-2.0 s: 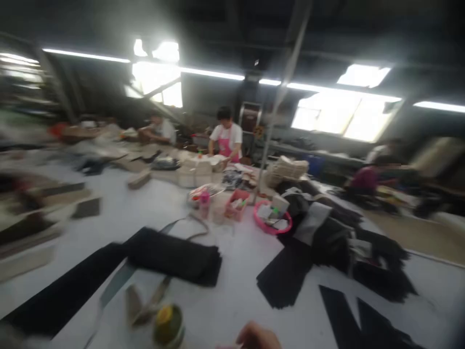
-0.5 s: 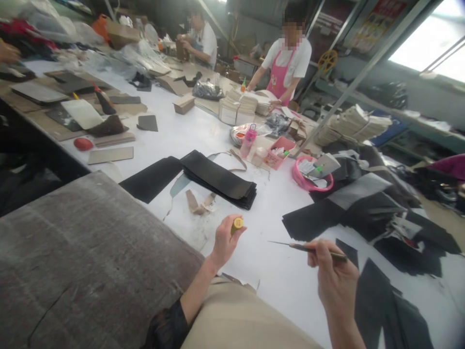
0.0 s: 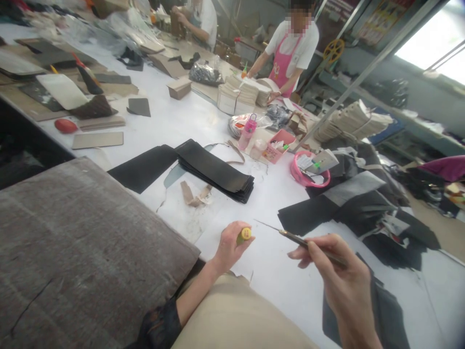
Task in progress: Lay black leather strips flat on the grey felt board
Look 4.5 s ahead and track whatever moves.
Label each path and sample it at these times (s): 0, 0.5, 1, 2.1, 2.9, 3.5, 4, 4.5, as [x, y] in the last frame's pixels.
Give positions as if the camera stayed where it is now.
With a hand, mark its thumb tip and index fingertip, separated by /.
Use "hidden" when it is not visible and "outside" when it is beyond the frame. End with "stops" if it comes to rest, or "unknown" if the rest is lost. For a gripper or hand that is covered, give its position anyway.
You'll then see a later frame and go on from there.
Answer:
green glue bottle with yellow cap: [240, 236] [245, 242] [251, 253] [252, 254] stops
awl with long dark handle: [305, 243] [302, 254] [330, 284] [315, 283] [297, 271] [290, 272] [293, 270] [295, 268]
left hand: [253, 238]/[251, 230] [268, 247]/[260, 249] [272, 259]/[268, 261] [270, 257]/[267, 260] [271, 258]/[268, 261] [274, 266]/[271, 267] [271, 258]/[268, 261] [271, 256]/[269, 259]
right hand: [310, 245]/[309, 244] [313, 265]/[304, 256] [331, 296]/[324, 278] [311, 284]/[307, 281] [317, 280]/[291, 270] [308, 280]/[292, 278] unknown

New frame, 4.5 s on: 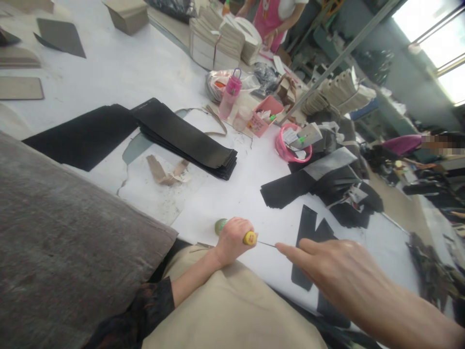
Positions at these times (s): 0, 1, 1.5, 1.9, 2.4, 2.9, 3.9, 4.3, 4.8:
awl with long dark handle: [279, 247] [272, 242] [279, 245] [288, 245] [275, 249] [273, 247] [279, 251] [276, 249] [277, 248]
right hand: [321, 264]/[285, 255] [303, 254]/[280, 251] [292, 259]/[277, 256] [327, 268]/[305, 265] [304, 262]/[281, 258] [301, 257]/[277, 253] [308, 266]/[286, 260] [302, 262]/[283, 260] [300, 261]/[283, 259]

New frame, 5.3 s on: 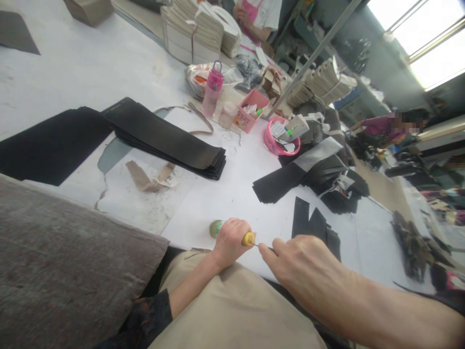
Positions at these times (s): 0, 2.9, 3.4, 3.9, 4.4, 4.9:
awl with long dark handle: [272, 249] hidden hidden [289, 263] [276, 247] [272, 247]

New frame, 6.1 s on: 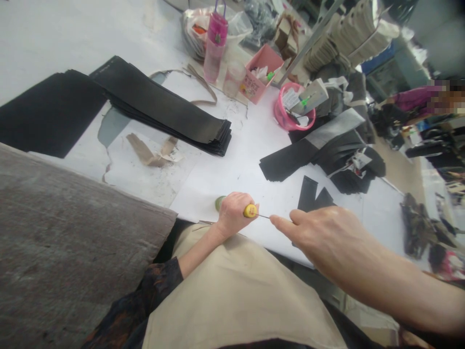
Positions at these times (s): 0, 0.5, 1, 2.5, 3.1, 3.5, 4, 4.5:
awl with long dark handle: [276, 219] [275, 221] [281, 226] [308, 225] [304, 226] [297, 229] [292, 218] [294, 216]
right hand: [305, 232]/[286, 231] [302, 230]/[284, 232] [297, 233]/[285, 238] [274, 214]/[273, 216] [271, 214]/[270, 217] [264, 214]/[264, 217] [264, 211]/[264, 218] [266, 213]/[266, 221]

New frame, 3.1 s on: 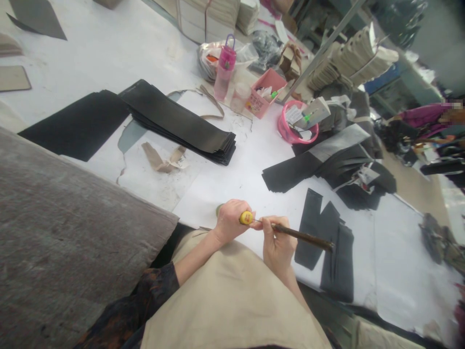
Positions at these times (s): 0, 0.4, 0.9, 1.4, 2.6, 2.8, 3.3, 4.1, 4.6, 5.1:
awl with long dark handle: [296, 234] [291, 237] [286, 226] [288, 224] [297, 225] [296, 223] [289, 225] [303, 227] [296, 222] [293, 224]
right hand: [265, 221]/[264, 223] [259, 220]/[259, 223] [259, 217]/[259, 224] [261, 219]/[261, 227] [265, 215]/[265, 222] [264, 214]/[264, 221] [259, 213]/[258, 219] [267, 214]/[266, 222] [264, 212]/[264, 220] [260, 212]/[259, 218]

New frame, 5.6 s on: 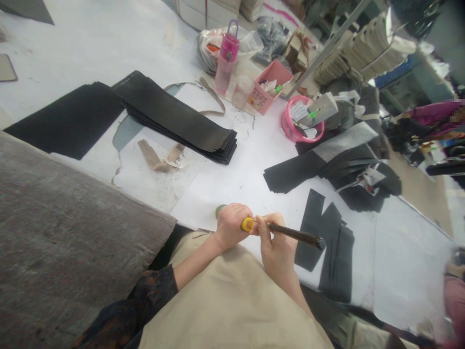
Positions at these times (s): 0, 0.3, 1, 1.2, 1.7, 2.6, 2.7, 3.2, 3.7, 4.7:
awl with long dark handle: [292, 234] [292, 231] [301, 236] [300, 234] [305, 234] [294, 239] [294, 235] [293, 237] [302, 236] [287, 230]

